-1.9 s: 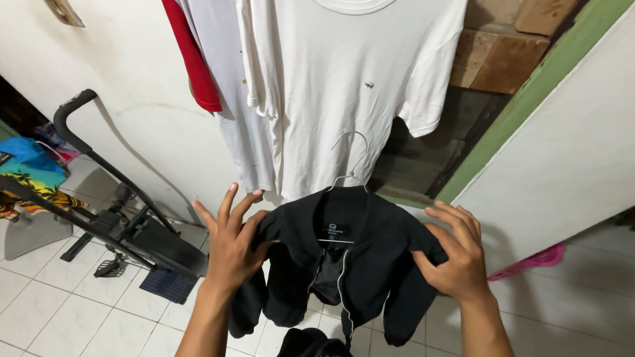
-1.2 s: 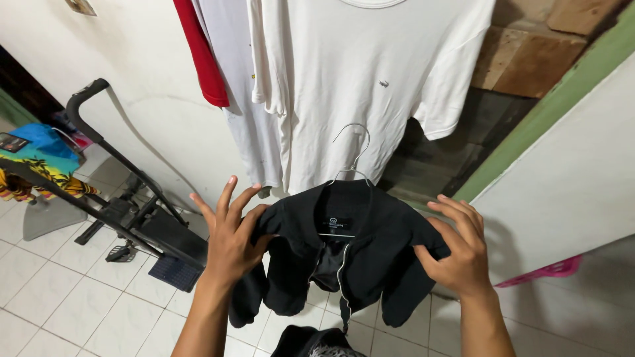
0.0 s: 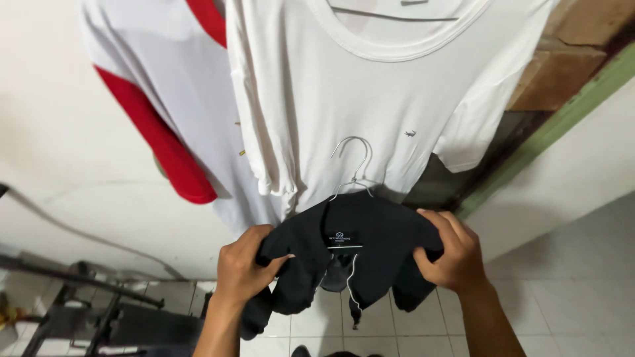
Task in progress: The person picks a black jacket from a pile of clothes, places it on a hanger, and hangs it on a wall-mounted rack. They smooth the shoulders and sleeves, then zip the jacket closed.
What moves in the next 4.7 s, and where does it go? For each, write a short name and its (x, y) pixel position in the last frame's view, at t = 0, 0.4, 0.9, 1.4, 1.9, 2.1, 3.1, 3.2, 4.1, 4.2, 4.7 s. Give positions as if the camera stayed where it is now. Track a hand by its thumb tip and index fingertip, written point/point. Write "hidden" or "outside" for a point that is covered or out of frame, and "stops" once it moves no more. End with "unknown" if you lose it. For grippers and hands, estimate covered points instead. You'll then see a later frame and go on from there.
black zip jacket: (359, 256) (373, 237) (427, 172) (427, 120) (406, 132) (404, 139) (360, 145) (360, 145) (360, 145) (360, 145) (370, 141)
wire hanger: (353, 181) (375, 149) outside outside outside outside stops
left hand: (287, 252)/(274, 231) (305, 217)/(284, 196) (363, 116)/(332, 62) (357, 39)/outside (319, 77)/outside (351, 107)/(351, 21) (337, 147)/(322, 102) (337, 146)/(322, 102) (329, 131)/(327, 109) (311, 110)/(311, 86) (304, 65)/(315, 3)
right hand: (422, 247)/(421, 213) (442, 216)/(451, 183) (530, 119)/(540, 72) (539, 40)/outside (506, 62)/(515, 5) (455, 105)/(460, 45) (378, 126)/(395, 81) (378, 126)/(394, 83) (438, 110)/(466, 60) (464, 103)/(501, 43) (465, 87)/(495, 22)

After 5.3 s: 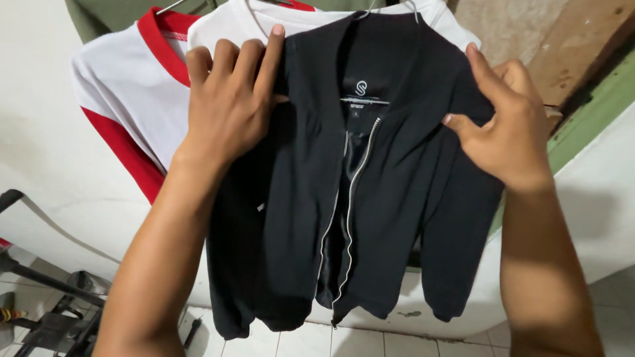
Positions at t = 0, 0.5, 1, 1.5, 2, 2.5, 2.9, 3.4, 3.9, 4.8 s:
black zip jacket: (357, 169) (366, 158) (358, 142) (353, 144) (342, 140) (327, 150) (339, 178) (357, 200) (332, 221) (351, 180)
wire hanger: (392, 4) (374, 84) (369, 53) (363, 55) (363, 55) hidden hidden hidden hidden hidden
left hand: (283, 82)/(273, 21) (290, 58)/outside (277, 44)/outside (326, 143)/(309, 60) (226, 194)/(199, 164) (206, 256)/(212, 252) (203, 278)/(205, 270) (149, 337)/(152, 336) (2, 337)/(10, 323) outside
right hand: (450, 119)/(466, 49) (471, 98)/(502, 26) (472, 64)/outside (366, 165)/(368, 102) (365, 189)/(367, 156) (319, 249)/(324, 230) (320, 272)/(328, 247) (423, 271)/(432, 263) (470, 259)/(475, 233) outside/(303, 292)

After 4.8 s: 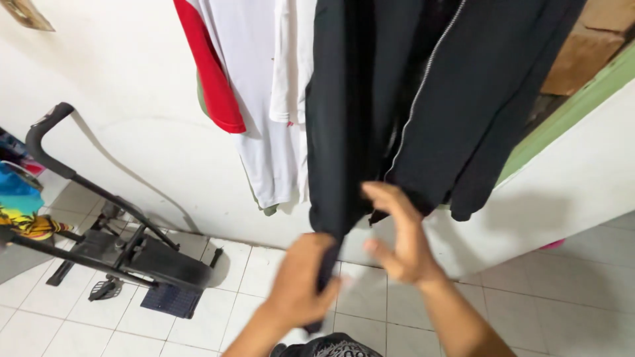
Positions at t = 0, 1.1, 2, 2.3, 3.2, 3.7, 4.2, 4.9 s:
black zip jacket: (407, 99) (402, 113) (407, 118) (416, 118) (418, 123) (422, 119) (426, 122) (425, 125)
left hand: (337, 279)/(335, 242) (280, 158)/(256, 136) (297, 142)/(295, 141) (296, 147)/(297, 142) (291, 161)/(291, 147) (329, 183)/(322, 179) (344, 198)/(343, 193) (338, 193)/(335, 192)
right hand: (363, 244)/(366, 188) (415, 212)/(407, 217) (479, 185)/(459, 174) (516, 195)/(491, 172) (548, 191)/(520, 169) (440, 193)/(430, 190) (363, 202)/(365, 203) (375, 195)/(375, 203)

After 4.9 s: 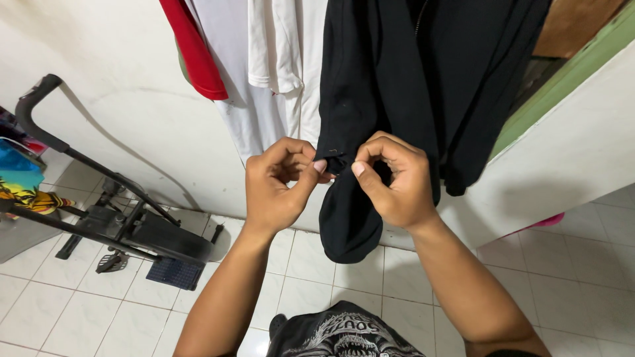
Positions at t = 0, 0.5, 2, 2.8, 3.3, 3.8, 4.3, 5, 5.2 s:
black zip jacket: (412, 89) (410, 89) (391, 91) (377, 79) (385, 64) (377, 69) (388, 87) (387, 90) (381, 103)
left hand: (320, 160)/(317, 159) (314, 160)/(310, 160) (251, 177)/(259, 158) (263, 137)/(250, 117) (290, 154)/(274, 146) (381, 202)/(380, 203) (442, 231)/(443, 231) (392, 202)/(411, 190) (363, 201)/(383, 191)
right hand: (355, 160)/(356, 169) (355, 163)/(356, 165) (354, 181)/(361, 197) (343, 205)/(343, 192) (416, 167)/(427, 148) (467, 125)/(485, 129) (507, 190)/(528, 207) (470, 221)/(489, 184) (472, 186)/(495, 155)

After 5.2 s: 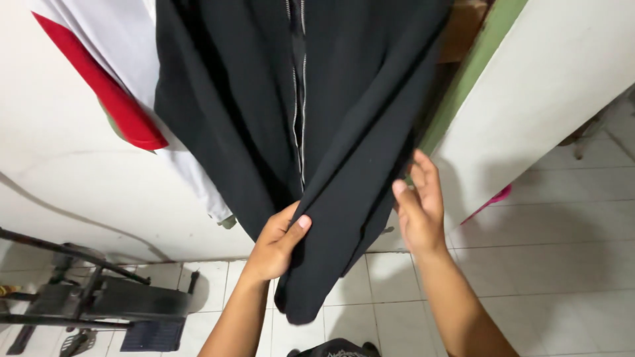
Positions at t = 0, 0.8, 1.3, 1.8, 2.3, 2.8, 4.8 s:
black zip jacket: (303, 124) (301, 101) (312, 84) (323, 101) (308, 87) (318, 76) (330, 63)
left hand: (306, 217)/(324, 204) (348, 181)/(322, 156) (319, 132)/(318, 147) (377, 160)/(366, 145) (379, 195)/(368, 174) (321, 152)/(315, 141) outside
right hand: (397, 183)/(413, 151) (390, 185)/(387, 160) (398, 174)/(389, 145) (426, 123)/(412, 87) (416, 111)/(420, 80) (425, 70)/(425, 53) outside

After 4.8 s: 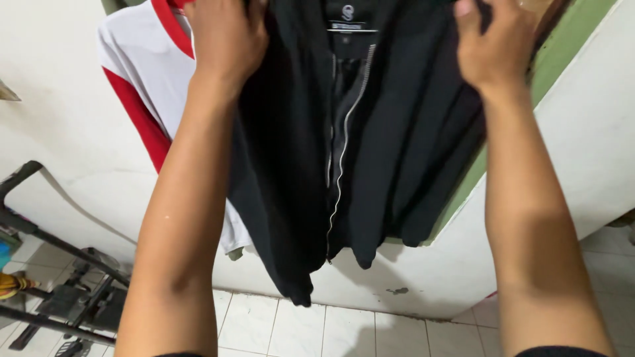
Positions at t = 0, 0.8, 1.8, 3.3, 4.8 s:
black zip jacket: (352, 124) (344, 135) (344, 135) (331, 171) (331, 163)
left hand: outside (309, 205)/(316, 161) (303, 280)/(301, 279) (305, 311)/(312, 302) (298, 304)/(305, 305)
right hand: (462, 1)/outside (350, 201)/(341, 165) (347, 296)/(344, 286) (358, 283)/(359, 286) (387, 294)/(390, 298)

